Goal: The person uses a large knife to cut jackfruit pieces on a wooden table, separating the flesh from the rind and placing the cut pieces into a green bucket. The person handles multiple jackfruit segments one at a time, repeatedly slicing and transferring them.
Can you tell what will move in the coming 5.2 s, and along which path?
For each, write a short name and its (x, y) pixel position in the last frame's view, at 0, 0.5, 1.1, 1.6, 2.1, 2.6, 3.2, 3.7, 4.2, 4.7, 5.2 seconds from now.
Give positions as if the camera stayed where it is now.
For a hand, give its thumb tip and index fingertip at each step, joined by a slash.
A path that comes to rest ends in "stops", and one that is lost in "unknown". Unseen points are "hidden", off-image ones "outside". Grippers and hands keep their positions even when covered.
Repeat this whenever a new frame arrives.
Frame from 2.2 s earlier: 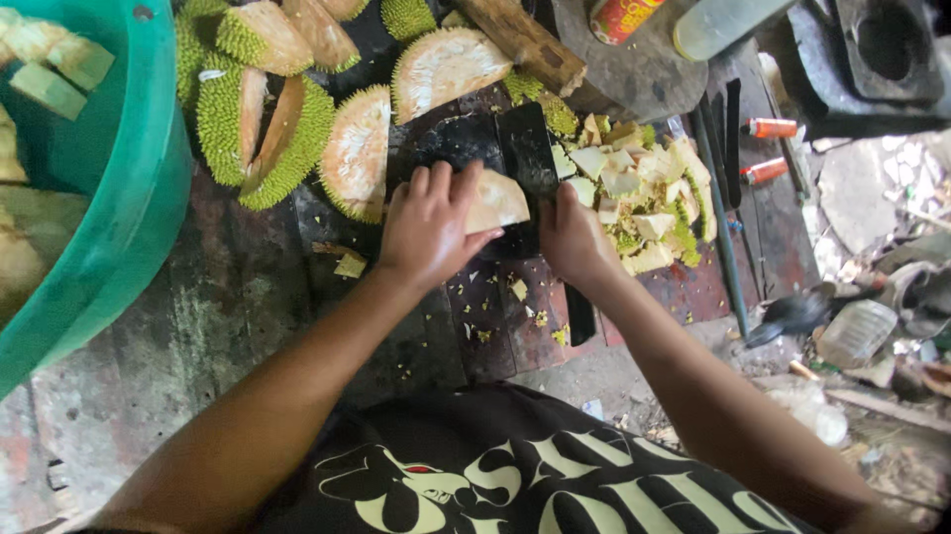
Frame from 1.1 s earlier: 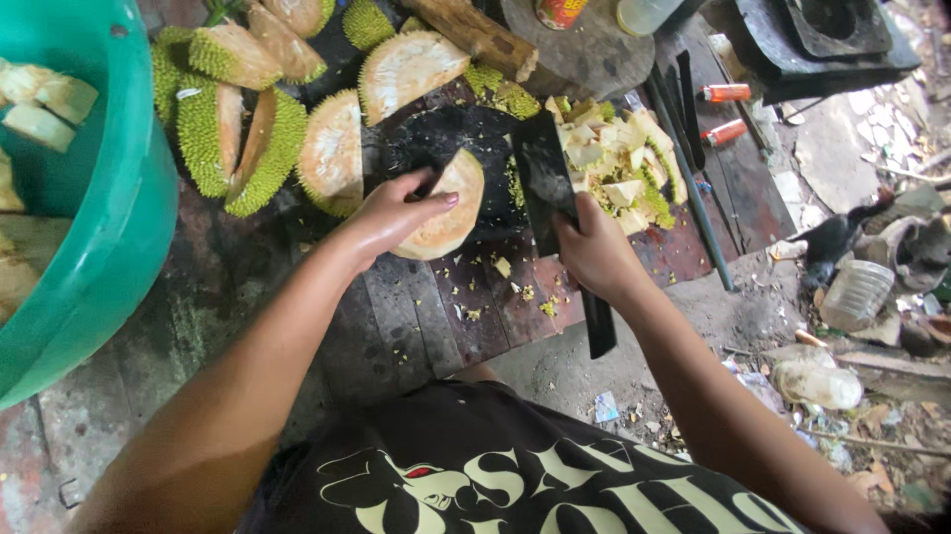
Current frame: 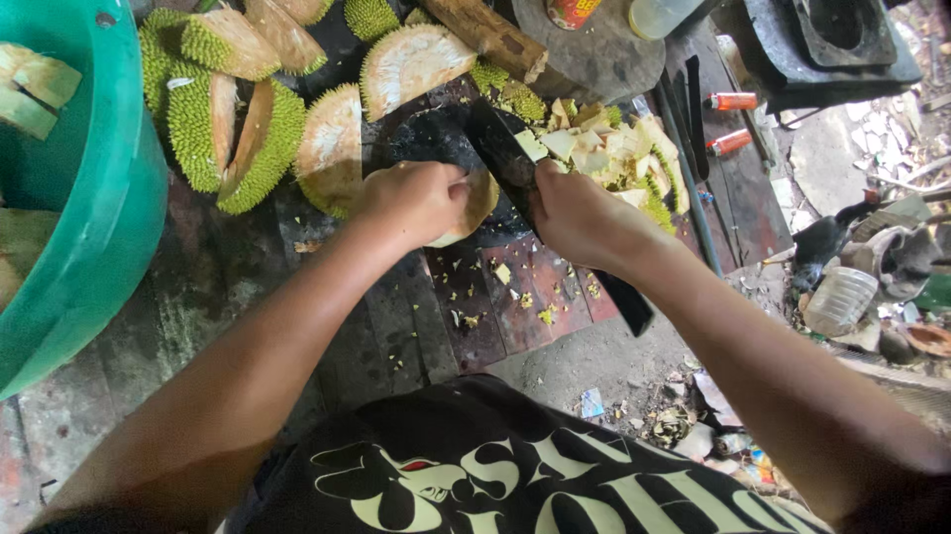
large black cleaver: (520, 175) (475, 153) (503, 171) (517, 189) (486, 174) (474, 161) (482, 186) (565, 189) (511, 189) (491, 183) (461, 162)
peeled pale jackfruit wedge: (465, 206) (456, 206) (455, 213) (469, 209) (460, 211) (456, 215) (452, 224) (438, 216) (443, 209) stops
left hand: (464, 190)/(457, 184) (454, 193)/(449, 186) (443, 211)/(434, 184) (462, 207)/(443, 178) (457, 218)/(438, 196) (446, 215)/(431, 181) (438, 219)/(432, 188) (418, 200)/(429, 188) (453, 215)/(420, 166) stops
right hand: (532, 196)/(550, 191) (496, 179)/(501, 162) (519, 192)/(535, 193) (531, 205)/(548, 211) (503, 198)/(515, 208) (484, 179)/(493, 181) (494, 218)/(504, 209) (571, 215)/(578, 215) (522, 216)/(532, 222) (510, 226)/(523, 213) (476, 193)/(484, 173)

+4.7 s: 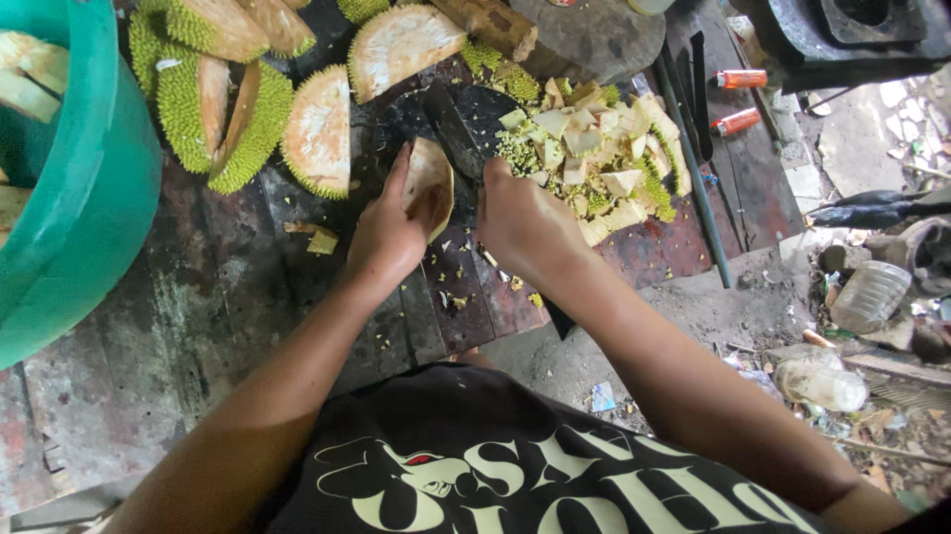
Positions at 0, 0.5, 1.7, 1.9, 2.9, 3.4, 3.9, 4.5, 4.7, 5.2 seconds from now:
large black cleaver: (468, 160) (445, 142) (474, 192) (469, 183) (508, 201) (484, 180) (466, 159) (470, 154) (498, 147) (476, 183)
peeled pale jackfruit wedge: (426, 187) (425, 183) (428, 182) (425, 177) (414, 164) (407, 176) (418, 182) (412, 178) (412, 182) (422, 181)
left hand: (432, 194)/(402, 142) (434, 195)/(399, 145) (435, 180)/(403, 133) (454, 206)/(401, 138) (429, 157)/(381, 134) (409, 120)/(369, 78) (419, 118)/(376, 74) (408, 129)/(403, 114) (404, 130)/(398, 115) (411, 121)/(397, 112)
right hand: (487, 204)/(502, 191) (460, 173)/(469, 154) (482, 216)/(487, 217) (484, 217)/(497, 211) (513, 230)/(527, 229) (494, 211)/(508, 218) (489, 193)/(495, 192) (477, 171)/(484, 185) (497, 168)/(511, 172) (480, 210)/(496, 220)

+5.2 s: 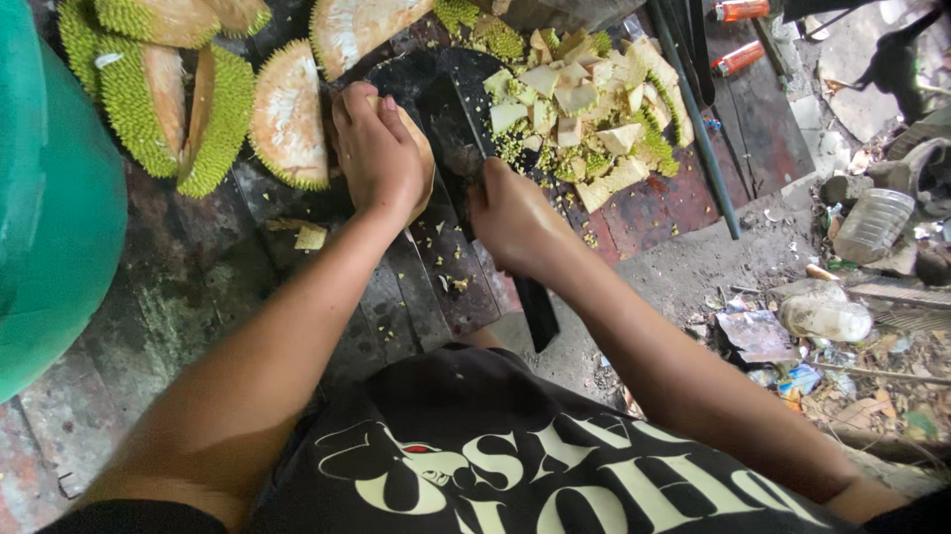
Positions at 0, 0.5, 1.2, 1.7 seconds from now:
large black cleaver: (465, 160) (439, 141) (532, 125) (509, 109)
peeled pale jackfruit wedge: (407, 163) (402, 162) (401, 140) (414, 134)
left hand: (387, 97)/(370, 89) (400, 95)/(374, 71) (399, 146)/(377, 112) (440, 173)/(382, 97)
right hand: (473, 190)/(491, 198) (462, 171)/(474, 157) (540, 152)/(554, 157) (525, 153)/(537, 145)

